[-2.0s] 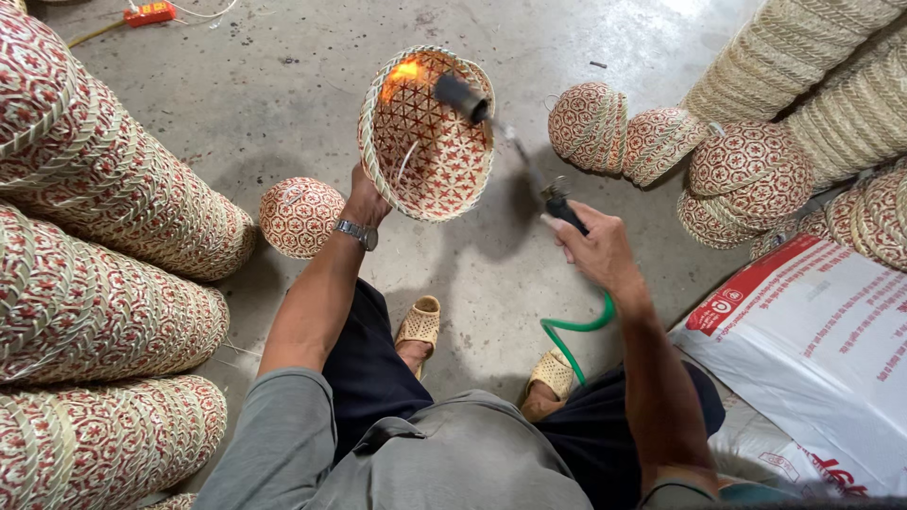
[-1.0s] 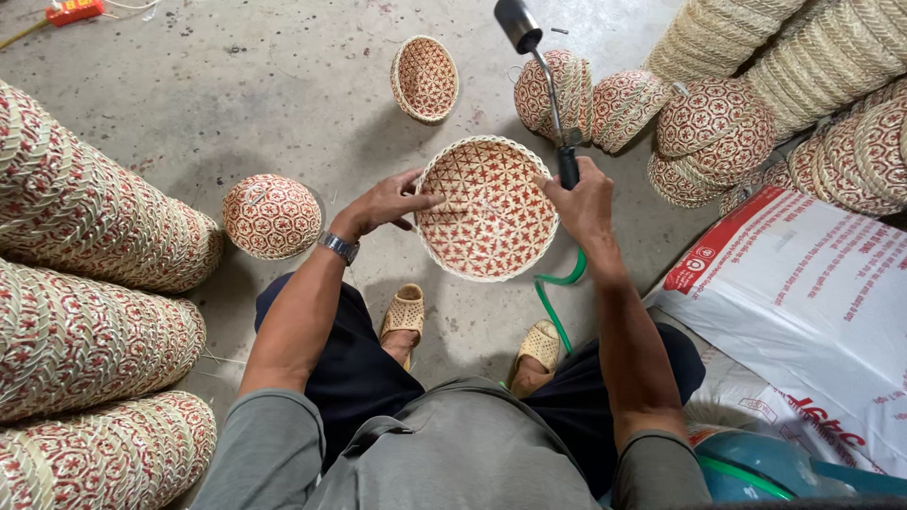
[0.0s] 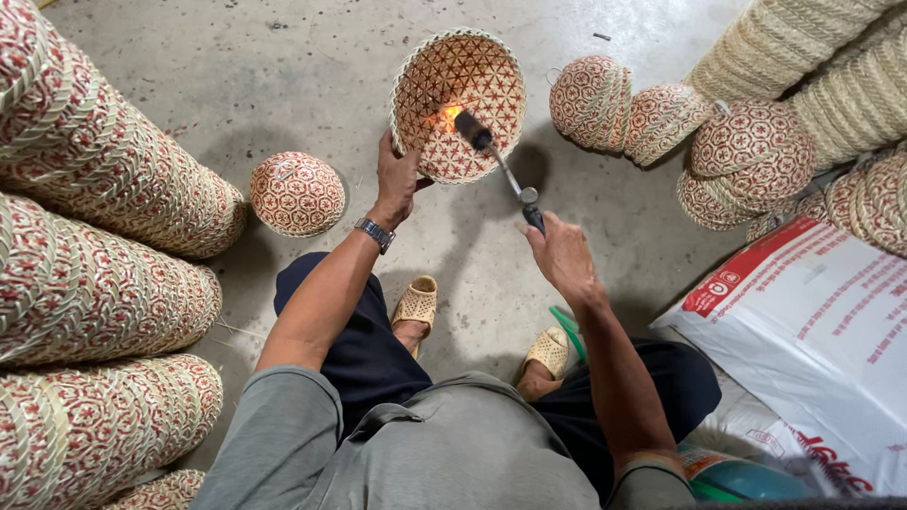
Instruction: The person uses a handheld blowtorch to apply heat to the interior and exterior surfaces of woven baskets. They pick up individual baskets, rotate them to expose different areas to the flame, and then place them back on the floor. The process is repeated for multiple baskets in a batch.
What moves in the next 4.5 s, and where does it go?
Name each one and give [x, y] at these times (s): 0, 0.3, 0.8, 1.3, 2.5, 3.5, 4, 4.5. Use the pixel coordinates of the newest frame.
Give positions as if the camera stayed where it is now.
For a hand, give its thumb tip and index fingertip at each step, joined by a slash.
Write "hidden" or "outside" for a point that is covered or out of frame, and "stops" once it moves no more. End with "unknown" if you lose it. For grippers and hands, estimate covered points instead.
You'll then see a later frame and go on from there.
gas blowtorch with green hose: [507, 173] [504, 171] [507, 154] [531, 177] [540, 161] [536, 200] [553, 177] [514, 196]
red-patterned woven basket: [458, 106] [451, 97] [435, 90] [423, 77] [473, 150] [412, 125] [390, 112] [381, 91]
left hand: [417, 147]/[401, 125] [412, 147]/[392, 126] [404, 145]/[379, 122] [397, 132]/[368, 112] [420, 148]/[410, 111] [385, 124]/[388, 124] [305, 103]/[335, 97] [302, 105]/[339, 88]
right hand: [525, 229]/[542, 233] [523, 227]/[535, 220] [523, 213]/[536, 214] [546, 232]/[558, 235] [551, 215]/[569, 215] [577, 260]/[578, 274] [582, 233]/[581, 247] [549, 252]/[550, 266]

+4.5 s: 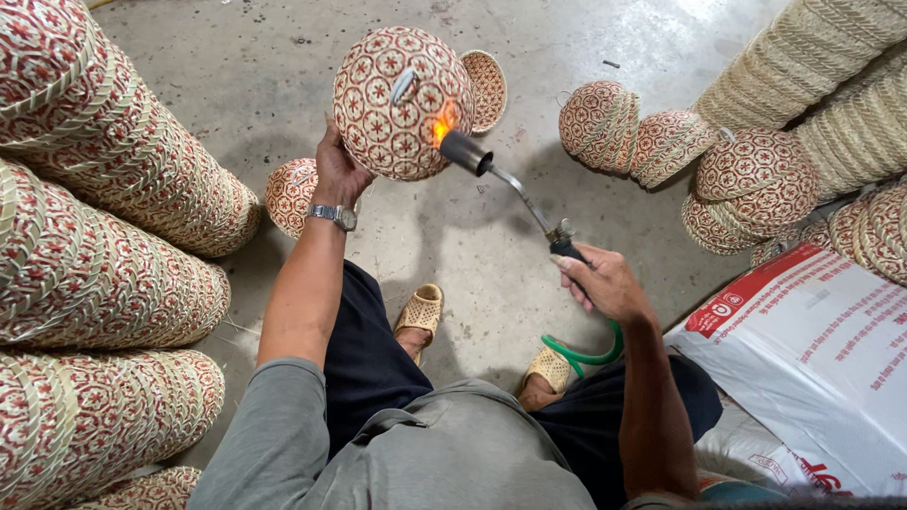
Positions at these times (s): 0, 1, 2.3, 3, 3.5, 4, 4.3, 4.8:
gas blowtorch with green hose: [529, 205] [551, 194] [514, 190] [529, 191] [569, 188] [510, 186] [546, 157] [563, 192]
red-patterned woven basket: [404, 103] [411, 108] [408, 116] [403, 102] [416, 114] [420, 126] [417, 130] [414, 117]
left hand: [330, 113]/[365, 98] [354, 108]/[361, 128] [356, 125]/[373, 115] [341, 118]/[353, 109] [343, 114]/[357, 107] [372, 120]/[386, 125] [366, 121]/[379, 126] [353, 122]/[364, 114]
right hand: [561, 260]/[561, 274] [580, 246]/[576, 257] [545, 247]/[546, 245] [566, 252]/[561, 262] [601, 239]/[601, 254] [556, 229]/[564, 241] [578, 209]/[589, 226] [592, 236]/[594, 250]

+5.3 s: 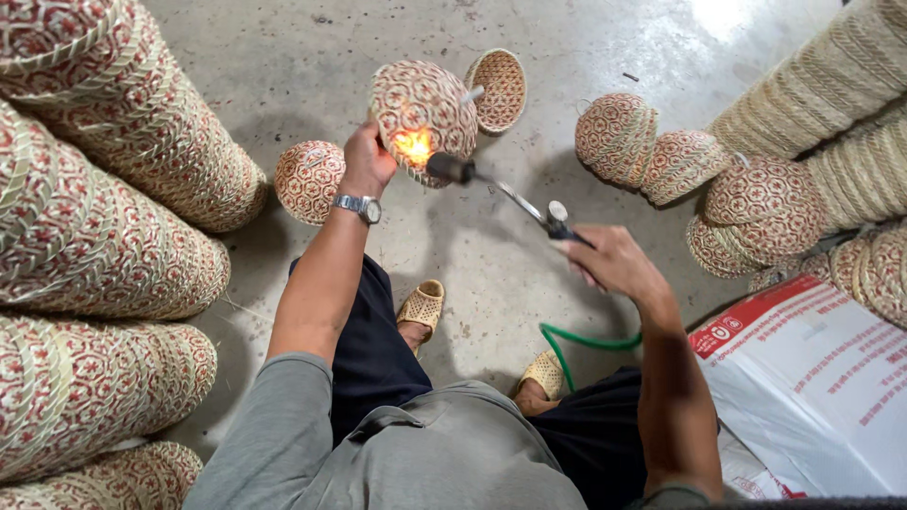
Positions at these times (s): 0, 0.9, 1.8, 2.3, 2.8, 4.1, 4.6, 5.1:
gas blowtorch with green hose: [516, 198] [611, 181] [602, 168] [589, 160] [586, 159] [720, 208] [679, 190] [726, 213]
red-patterned woven basket: [422, 120] [292, 127] [295, 166] [288, 153] [284, 151] [291, 170] stops
red-patterned woven basket: [496, 91] [496, 91] [496, 91] [496, 91] [496, 91] [458, 105] [465, 209] [534, 288]
left hand: [375, 116]/[391, 105] [261, 155]/[269, 143] [266, 198]/[260, 214] [324, 200]/[273, 179] [323, 179]/[278, 144] [465, 117]/[442, 110] [428, 188]/[426, 159] [503, 293]/[504, 282]
right hand: [562, 244]/[576, 264] [627, 230]/[629, 255] [625, 215]/[625, 234] [611, 210]/[612, 230] [605, 207]/[606, 226] [695, 260]/[690, 272] [679, 245]/[673, 256] [687, 262]/[682, 279]

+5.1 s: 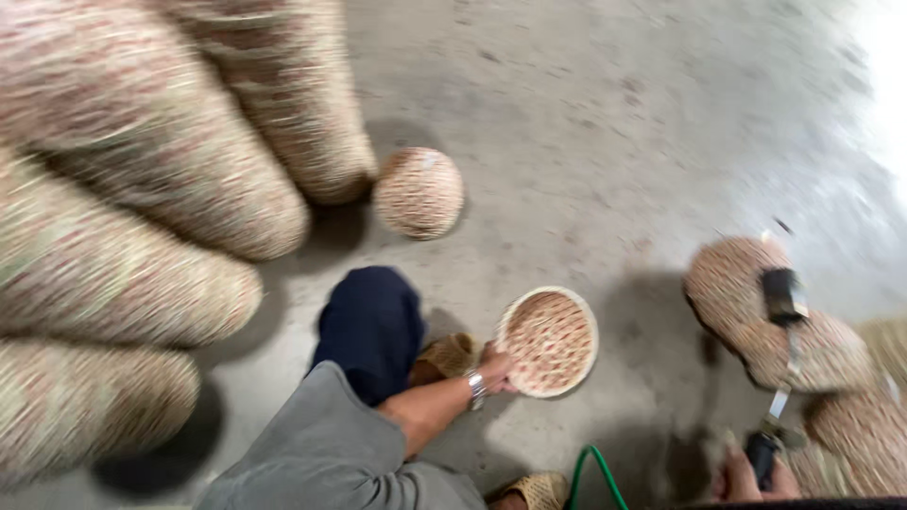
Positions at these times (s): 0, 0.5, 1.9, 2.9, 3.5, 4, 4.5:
gas blowtorch with green hose: [787, 375] [730, 339] [565, 245] [551, 231] [540, 228] [512, 234] [603, 215]
red-patterned woven basket: [547, 341] [538, 166] [422, 142] [444, 169] [451, 169] [439, 158] [435, 156]
left hand: [515, 357]/[519, 343] [505, 186]/[485, 150] [383, 175]/[376, 150] [390, 185]/[392, 155] [397, 184]/[398, 154] [392, 180]/[397, 163] [414, 200]/[412, 191]
right hand: [728, 416]/[716, 429] [694, 420]/[682, 419] [564, 322]/[567, 344] [555, 304]/[555, 320] [534, 303]/[534, 322] [516, 303]/[527, 318] [551, 293]/[555, 310]

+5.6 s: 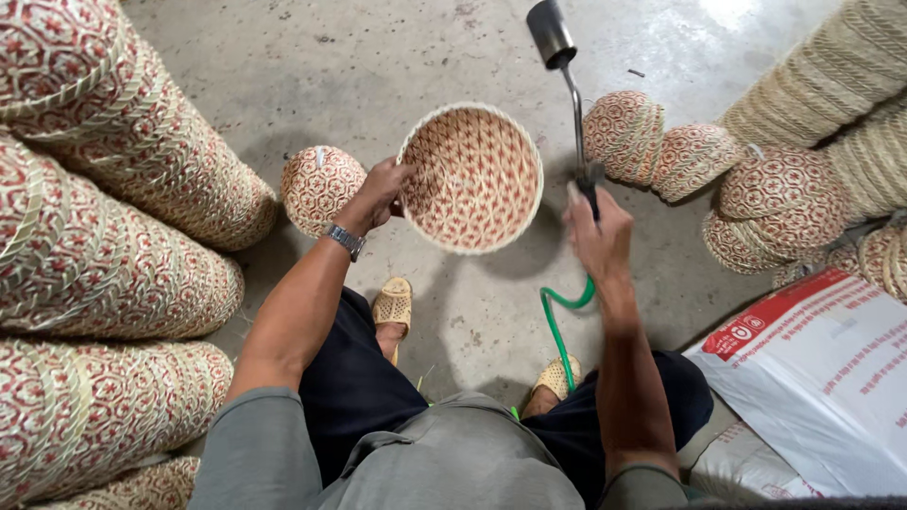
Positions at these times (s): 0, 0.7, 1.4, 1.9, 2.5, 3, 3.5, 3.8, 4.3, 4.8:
gas blowtorch with green hose: [578, 120] [479, 166] [525, 143] [512, 176] [479, 189] [531, 177] [500, 150] [585, 146] [603, 189] [528, 195]
red-patterned woven basket: [469, 177] [434, 124] [412, 111] [402, 96] [414, 95] [397, 88] [433, 137] [470, 202] [453, 210] [412, 158]
left hand: [415, 166]/[421, 165] [388, 151]/[384, 143] [368, 139]/[358, 121] [363, 136]/[352, 118] [370, 131]/[355, 109] [353, 115]/[340, 102] [383, 140]/[357, 110] [438, 217]/[424, 185] [443, 218]/[431, 212] [387, 149]/[390, 150]
right hand: [569, 193]/[566, 209] [501, 220]/[519, 228] [539, 195]/[558, 213] [531, 233]/[542, 252] [507, 230]/[525, 248] [552, 226]/[570, 251] [529, 201]/[544, 220] [595, 210]/[598, 232] [612, 245]/[613, 269] [564, 246]/[564, 258]

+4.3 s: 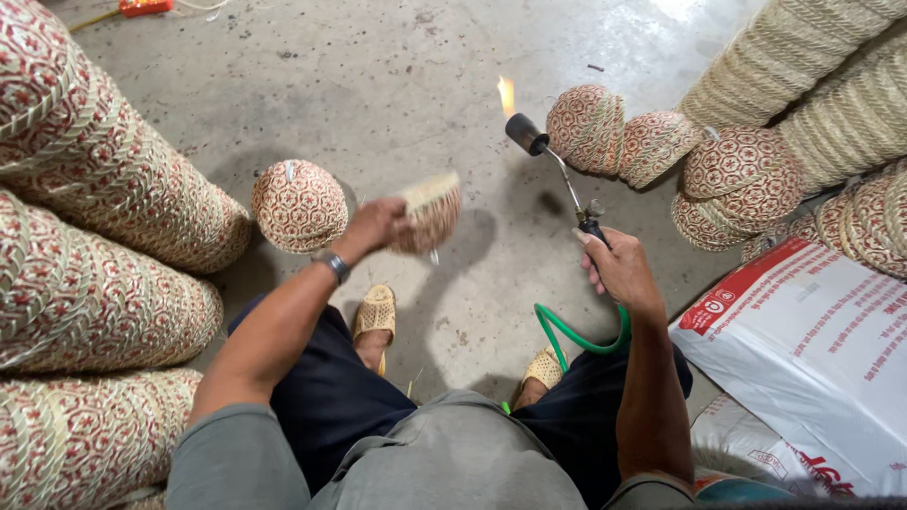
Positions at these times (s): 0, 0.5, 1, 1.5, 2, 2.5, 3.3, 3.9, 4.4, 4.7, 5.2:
gas blowtorch with green hose: [567, 181] [494, 193] [492, 193] [507, 180] [473, 206] [475, 210] [497, 163] [461, 208] [518, 178] [469, 173] [515, 170]
red-patterned woven basket: [425, 214] [378, 165] [358, 151] [349, 135] [337, 127] [327, 119] [358, 136] [330, 128] [359, 140] [376, 148] [358, 141]
left hand: [416, 223]/[404, 217] [352, 158]/[356, 158] [288, 137]/[307, 141] [264, 134]/[290, 129] [266, 145]/[291, 130] [257, 142]/[281, 129] [301, 133]/[317, 146] [274, 140]/[288, 124] [290, 136]/[309, 138] [324, 139]/[337, 135] [287, 136]/[303, 127]
right hand: [580, 235]/[583, 259] [533, 240]/[535, 252] [539, 242]/[547, 262] [544, 235]/[547, 251] [518, 256]/[524, 274] [508, 259]/[514, 276] [530, 218]/[538, 238] [504, 256]/[505, 263] [555, 224]/[561, 246] [516, 219]/[528, 238] [551, 216]/[560, 234]

